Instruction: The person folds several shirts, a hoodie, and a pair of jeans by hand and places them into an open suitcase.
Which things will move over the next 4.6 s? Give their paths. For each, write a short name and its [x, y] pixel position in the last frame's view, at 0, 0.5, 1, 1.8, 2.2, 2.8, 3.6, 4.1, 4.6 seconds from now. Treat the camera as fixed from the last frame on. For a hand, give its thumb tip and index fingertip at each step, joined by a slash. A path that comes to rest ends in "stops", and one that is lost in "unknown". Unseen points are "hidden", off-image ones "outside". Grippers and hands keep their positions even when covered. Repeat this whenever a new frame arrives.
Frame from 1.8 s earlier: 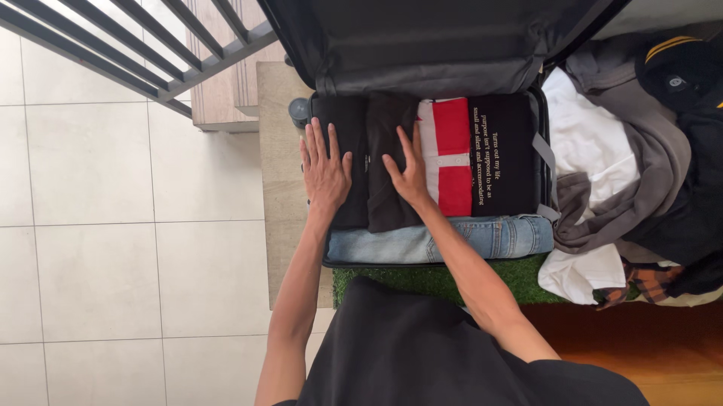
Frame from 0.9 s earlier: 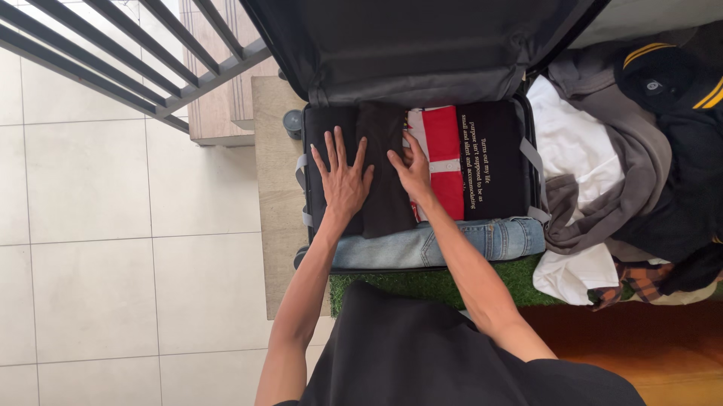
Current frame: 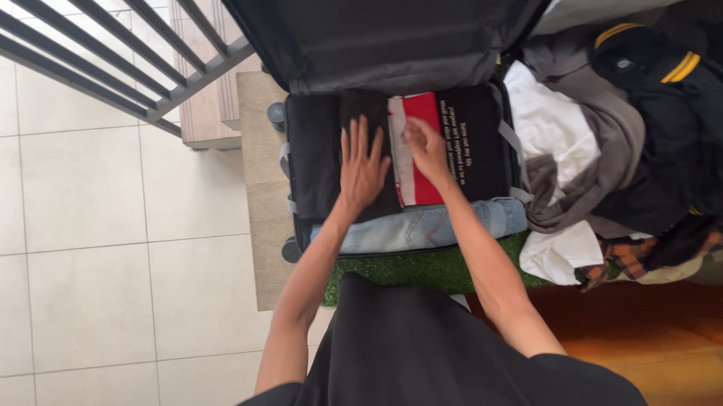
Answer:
black polo shirt with yellow trim: [672, 113] [672, 113] [672, 113] [672, 113] [672, 113] [662, 133] [660, 152] [677, 172] [625, 201]
left hand: [388, 161]/[380, 133] [366, 105]/[361, 97] [367, 114]/[356, 93] [400, 182]/[391, 167] [470, 190]/[471, 183] [536, 188]/[534, 183] [579, 174]/[592, 161] [615, 207]/[623, 187] [536, 233]/[543, 222]
right hand: [407, 134]/[407, 120] [381, 198]/[391, 182] [389, 208]/[395, 192] [542, 186]/[540, 179] [708, 161]/outside outside [649, 221]/[682, 202] [601, 246]/[602, 226] [667, 245]/outside

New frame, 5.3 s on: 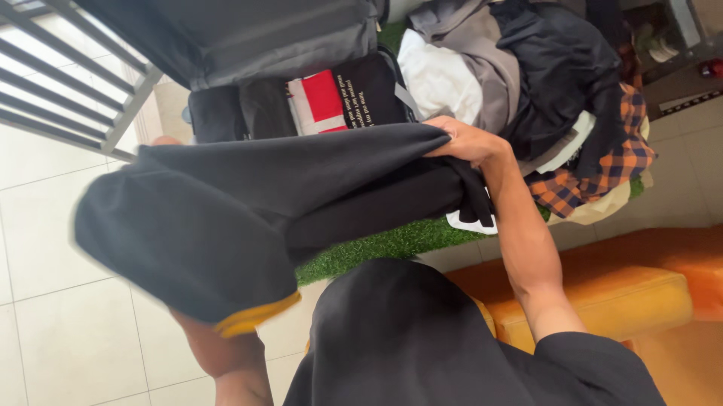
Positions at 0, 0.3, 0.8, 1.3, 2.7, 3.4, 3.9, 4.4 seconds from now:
black polo shirt with yellow trim: [282, 197] [303, 179] [351, 182] [300, 196] [322, 143] [328, 130] stops
left hand: [201, 169]/[201, 155] [206, 160]/[208, 145] [273, 199]/[265, 172] [185, 201]/[171, 187] [187, 121]/[184, 104] [190, 90]/[191, 76] [201, 82]/[197, 68] [234, 104]/[218, 112]
right hand: [418, 151]/[404, 141] [401, 136]/[396, 121] [407, 150]/[412, 133] [392, 146]/[388, 137] [433, 61]/[436, 52] [455, 39]/[456, 34] [434, 34]/[436, 31] [431, 40]/[435, 31]

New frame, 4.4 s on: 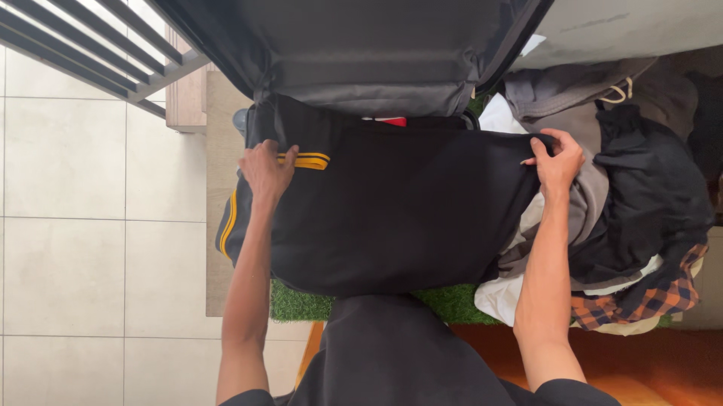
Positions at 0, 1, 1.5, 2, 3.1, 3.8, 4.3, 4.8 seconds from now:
black polo shirt with yellow trim: [390, 203] [377, 214] [375, 200] [379, 200] [408, 189] [407, 174] [402, 184] [407, 181]
left hand: [294, 145]/[273, 147] [274, 141]/[280, 126] [288, 52]/[289, 38] [282, 66]/[272, 48] [283, 55]/[271, 51] [302, 49]/[295, 24] [278, 156]/[268, 151] [299, 104]/[276, 85]
right hand: [532, 139]/[540, 130] [337, 169]/[339, 153] [350, 65]/[353, 54] [447, 97]/[445, 93] [621, 125]/[629, 125] [559, 99]/[574, 92] [547, 151]/[568, 140] [533, 132]/[565, 128]

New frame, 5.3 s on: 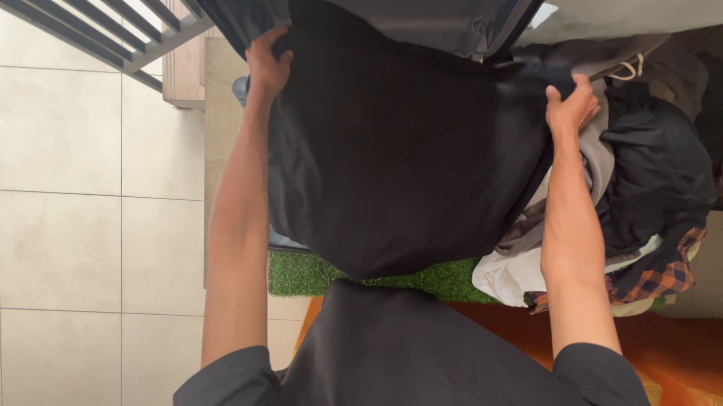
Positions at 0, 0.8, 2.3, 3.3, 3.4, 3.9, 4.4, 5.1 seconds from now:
black polo shirt with yellow trim: [401, 156] [401, 157] [396, 163] [397, 168] [394, 169] [389, 156] [386, 182] [390, 169]
left hand: [290, 51]/[285, 27] [265, 213]/[265, 214] [253, 242]/[260, 235] [273, 207]/[275, 197] [274, 212]/[272, 197] [274, 254]/[277, 236] [252, 275]/[259, 265] [263, 288]/[267, 275]
right hand: [549, 91]/[576, 77] [520, 211]/[527, 209] [521, 258]/[538, 253] [488, 240]/[499, 236] [483, 251]/[490, 246] [497, 260]/[493, 250] [547, 276]/[525, 267] [519, 298]/[518, 297]

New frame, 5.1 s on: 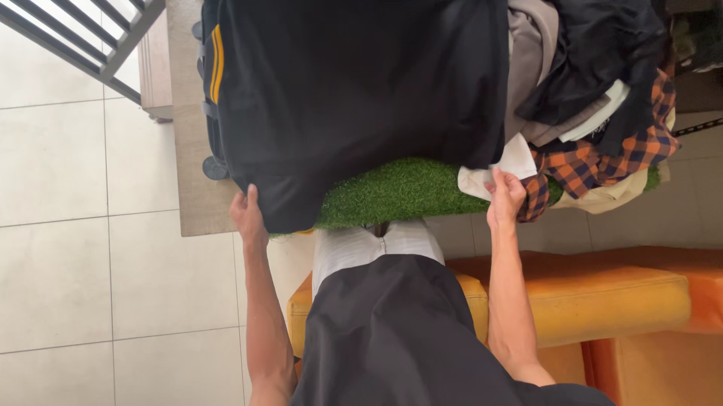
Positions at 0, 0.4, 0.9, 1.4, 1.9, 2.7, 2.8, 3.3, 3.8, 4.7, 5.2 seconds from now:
black polo shirt with yellow trim: [356, 81] [357, 77] [364, 77] [355, 65] [355, 65] [350, 71] [348, 67] [350, 63] [348, 53] [349, 75] [334, 58]
gray hoodie: [531, 51] [531, 51] [531, 51] [529, 28] [549, 32] [551, 37] stops
left hand: [250, 186]/[254, 180] [246, 159]/[231, 157] [223, 153]/[217, 135] [255, 102]/[231, 83] [244, 104]/[215, 83] [201, 75]/[195, 81] [201, 78]/[194, 88] [197, 76]/[194, 86] [194, 9]/[188, 8] outside [222, 23]/outside
right hand: [497, 167]/[498, 171] [479, 141]/[492, 154] [509, 136]/[530, 120] [496, 65]/[510, 41] [530, 53]/[540, 36] outside outside [196, 34]/[201, 26] outside outside [480, 11]/[484, 4]

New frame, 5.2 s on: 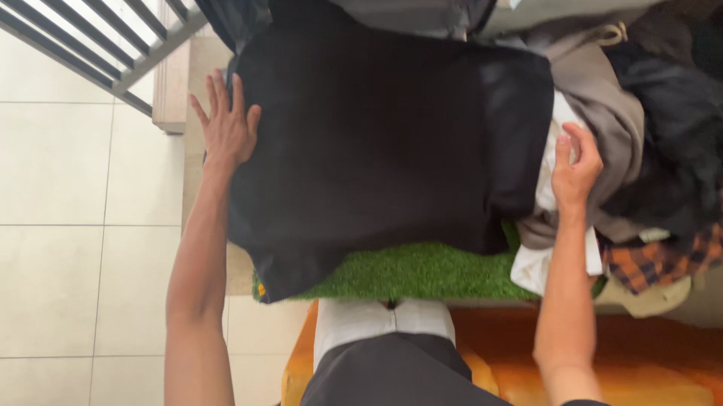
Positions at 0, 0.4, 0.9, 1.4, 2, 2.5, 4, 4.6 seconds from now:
black polo shirt with yellow trim: [378, 141] [378, 141] [379, 148] [374, 171] [385, 180] [379, 175] [387, 188] [394, 193]
left hand: [259, 111]/[239, 80] [221, 226]/[200, 228] [259, 270]/[259, 259] [215, 279]/[227, 255] [222, 296]/[238, 271] [242, 291]/[254, 278] [262, 307]/[272, 294] [255, 331]/[255, 311]
right hand: [557, 137]/[563, 129] [514, 251]/[498, 263] [502, 237]/[493, 245] [549, 258]/[542, 241] [598, 280]/[590, 265] [523, 272]/[528, 272] [544, 289]/[539, 278] [577, 287]/[573, 282]

